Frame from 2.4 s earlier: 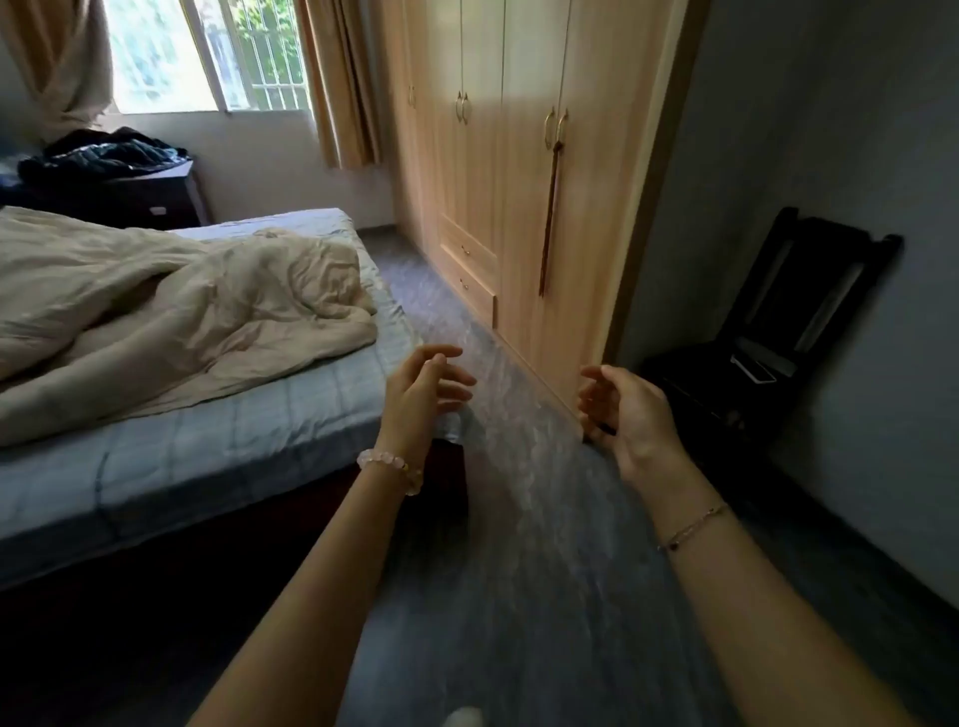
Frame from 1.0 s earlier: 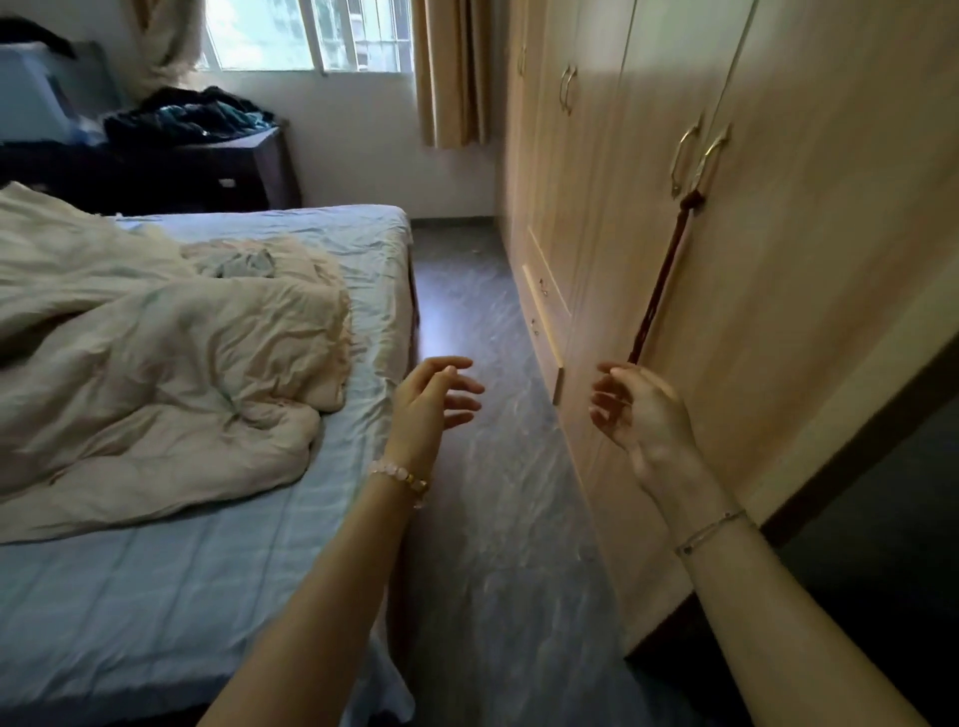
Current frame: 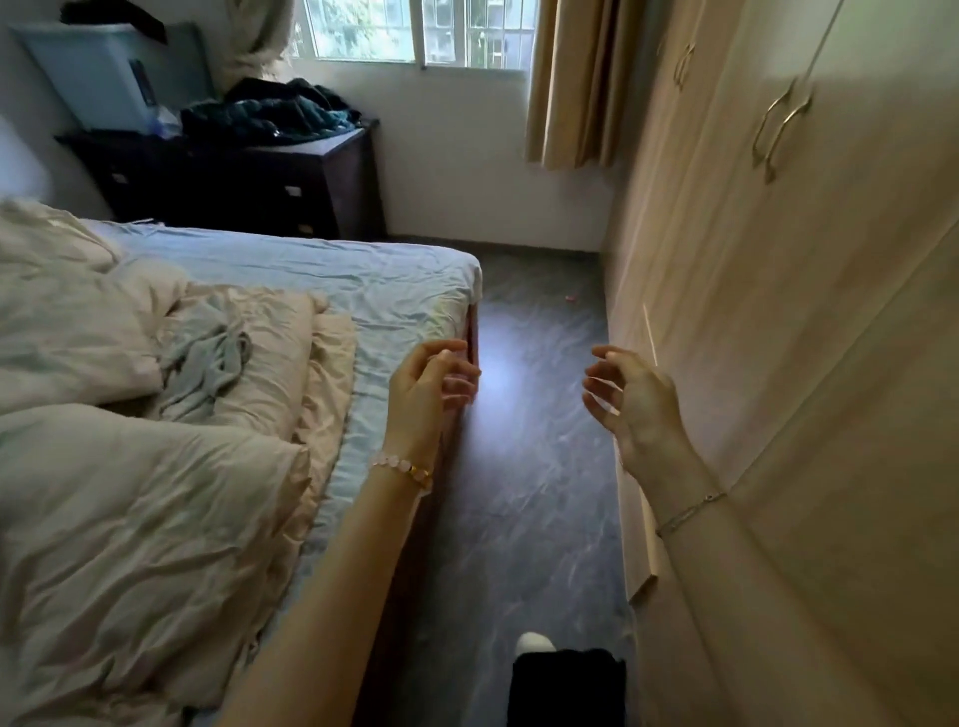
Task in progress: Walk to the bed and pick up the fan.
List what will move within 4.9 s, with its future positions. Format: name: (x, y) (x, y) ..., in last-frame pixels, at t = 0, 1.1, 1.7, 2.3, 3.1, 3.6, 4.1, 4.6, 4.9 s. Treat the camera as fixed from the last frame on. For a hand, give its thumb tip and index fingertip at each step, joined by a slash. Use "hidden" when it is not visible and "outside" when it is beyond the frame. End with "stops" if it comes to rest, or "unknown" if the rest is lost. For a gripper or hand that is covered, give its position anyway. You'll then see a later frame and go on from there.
left hand: (450, 355)/(469, 348) (526, 128)/(535, 124) (493, 99)/(502, 95) (394, 108)/(396, 101) (264, 104)/(266, 99) (158, 122)/(158, 119) (62, 146)/(62, 143) (14, 184)/(17, 185) outside/(8, 225)
right hand: (608, 353)/(592, 352) (590, 134)/(583, 131) (537, 96)/(530, 93) (419, 94)/(417, 92) (276, 104)/(272, 104) (175, 115)/(171, 118) (73, 138)/(72, 138) (40, 184)/(40, 189) (33, 205)/(44, 222)

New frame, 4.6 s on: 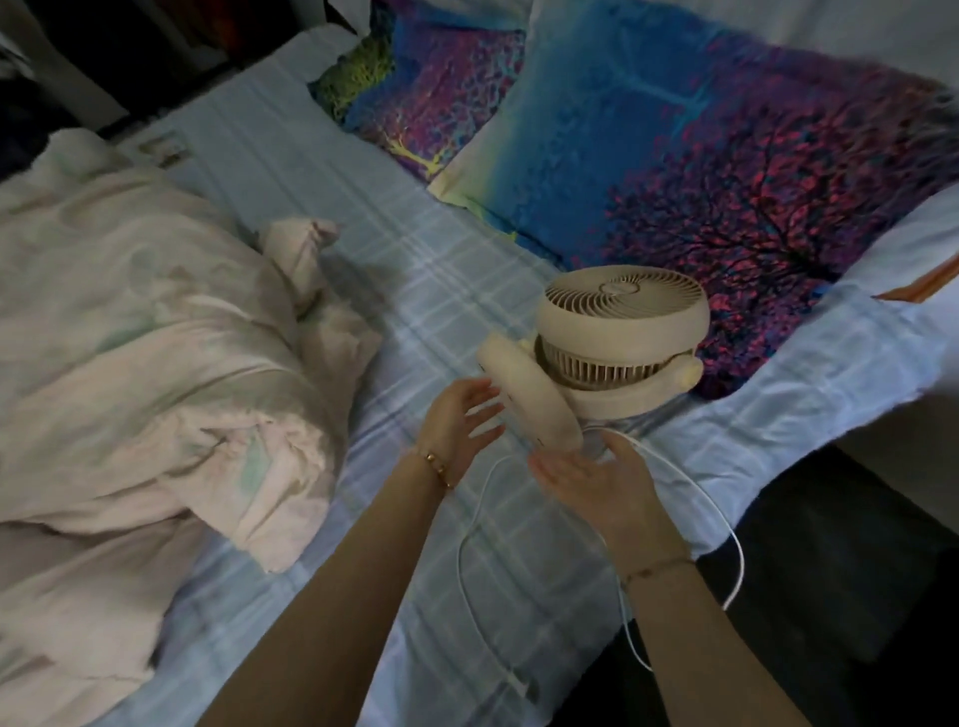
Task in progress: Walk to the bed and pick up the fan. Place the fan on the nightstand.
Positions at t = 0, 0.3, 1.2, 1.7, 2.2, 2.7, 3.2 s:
cream desk fan: (602, 348) (607, 350) (660, 312) outside hidden hidden hidden
left hand: (481, 380)/(498, 385) (514, 342)/(505, 359) (539, 361)/(546, 362) (570, 707)/(641, 528) outside unknown
right hand: (583, 430)/(551, 427) (582, 401)/(548, 417) (607, 421)/(591, 407) outside/(825, 667) unknown

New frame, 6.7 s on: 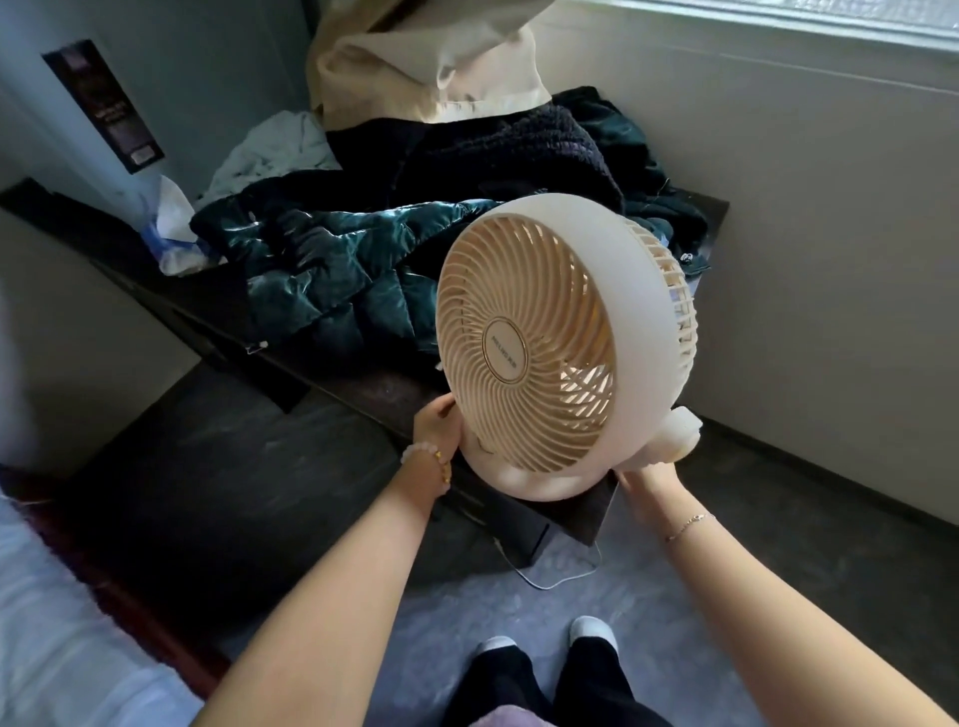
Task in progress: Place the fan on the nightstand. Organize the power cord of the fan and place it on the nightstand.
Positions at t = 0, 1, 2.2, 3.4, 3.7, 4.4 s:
left hand: (462, 406)/(471, 397) (478, 429)/(465, 400) (506, 406)/(510, 384) (509, 421)/(482, 404) (515, 419)/(502, 394) (705, 446)/(690, 428)
right hand: (612, 441)/(618, 437) (578, 470)/(580, 455) (597, 316)/(564, 234) (664, 281)/(601, 209) (659, 286)/(597, 209) (697, 349)/(672, 338)

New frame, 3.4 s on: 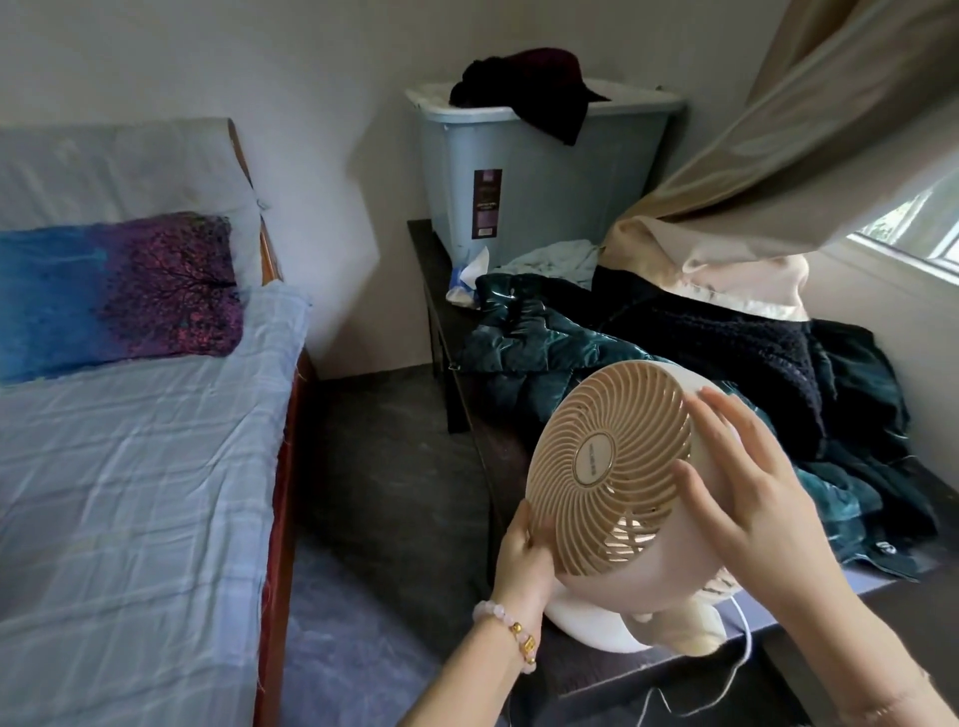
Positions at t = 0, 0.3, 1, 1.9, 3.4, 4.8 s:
white power cord: (727, 675) (727, 675) (727, 675) (757, 689) outside (927, 625)
left hand: (544, 508)/(540, 487) (550, 511)/(556, 489) (725, 709)/(728, 685) outside outside outside
right hand: (680, 462)/(683, 395) (673, 463)/(679, 393) (789, 615)/(769, 585) (779, 692)/(772, 694) outside outside/(942, 501)

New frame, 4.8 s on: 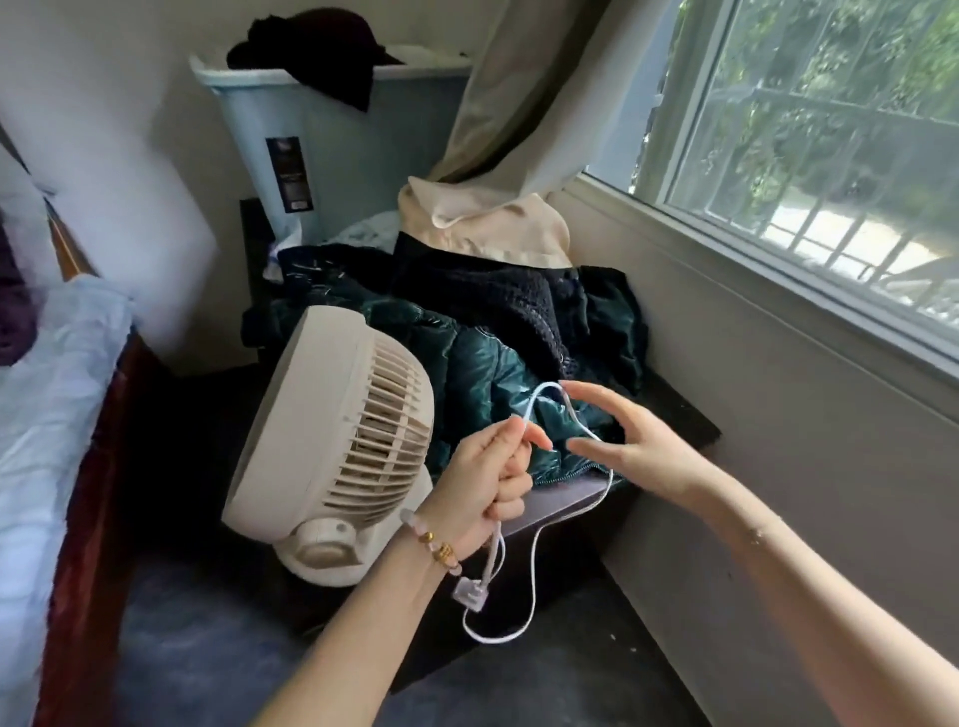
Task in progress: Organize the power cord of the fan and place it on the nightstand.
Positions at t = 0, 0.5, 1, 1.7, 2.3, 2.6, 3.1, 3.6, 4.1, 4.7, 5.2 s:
white power cord: (532, 502) (587, 456) (530, 437) (540, 486) (578, 501) (539, 446) (534, 448) (492, 414) (535, 456) (522, 454) (539, 460)
left hand: (523, 414)/(548, 446) (542, 445)/(552, 391) (500, 349)/(550, 340) (509, 377)/(525, 400) (584, 406)/(602, 448) (515, 362)/(528, 392) (560, 390)/(561, 406) (425, 328)/(440, 343) (561, 408)/(566, 417) (549, 406)/(547, 398) (586, 449)/(584, 408)
right hand: (568, 447)/(553, 398) (618, 342)/(606, 350) (552, 407)/(531, 405) (589, 475)/(591, 480) (575, 437)/(586, 411) (587, 448)/(581, 433) (544, 427)/(543, 455) (585, 465)/(559, 486) (559, 461)/(557, 441) (603, 418)/(607, 416) (552, 425)/(548, 433)

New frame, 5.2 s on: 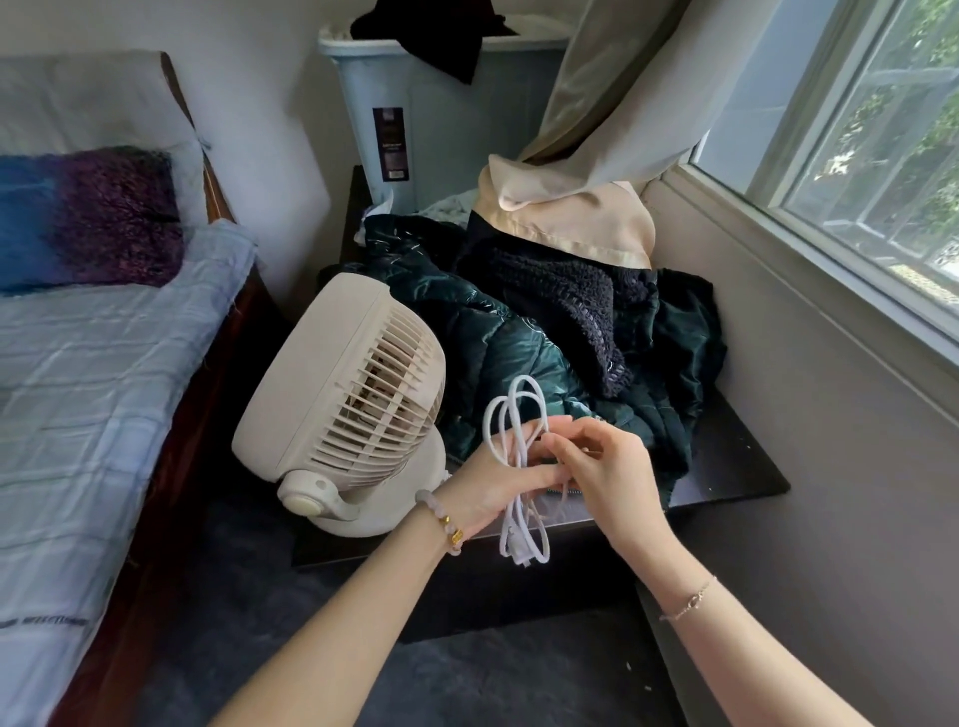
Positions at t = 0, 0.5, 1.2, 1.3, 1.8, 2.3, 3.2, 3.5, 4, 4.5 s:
white power cord: (520, 469) (486, 441) (481, 511) (484, 506) (475, 467) (481, 439) (493, 453) (500, 445) stops
left hand: (575, 469)/(587, 425) (518, 410)/(537, 401) (485, 483)/(481, 468) (488, 478)/(489, 474) (496, 444)/(501, 473) (482, 444)/(498, 452) (472, 445)/(484, 418) (482, 449)/(482, 417) (470, 466)/(484, 435) (478, 471)/(484, 434)
right hand: (546, 436)/(533, 444) (589, 442)/(576, 450) (515, 491)/(490, 502) (512, 490)/(488, 497) (467, 521)/(492, 462) (486, 477)/(498, 438) (531, 479)/(516, 445) (554, 461)/(534, 430) (548, 475)/(535, 445) (517, 511)/(521, 467)

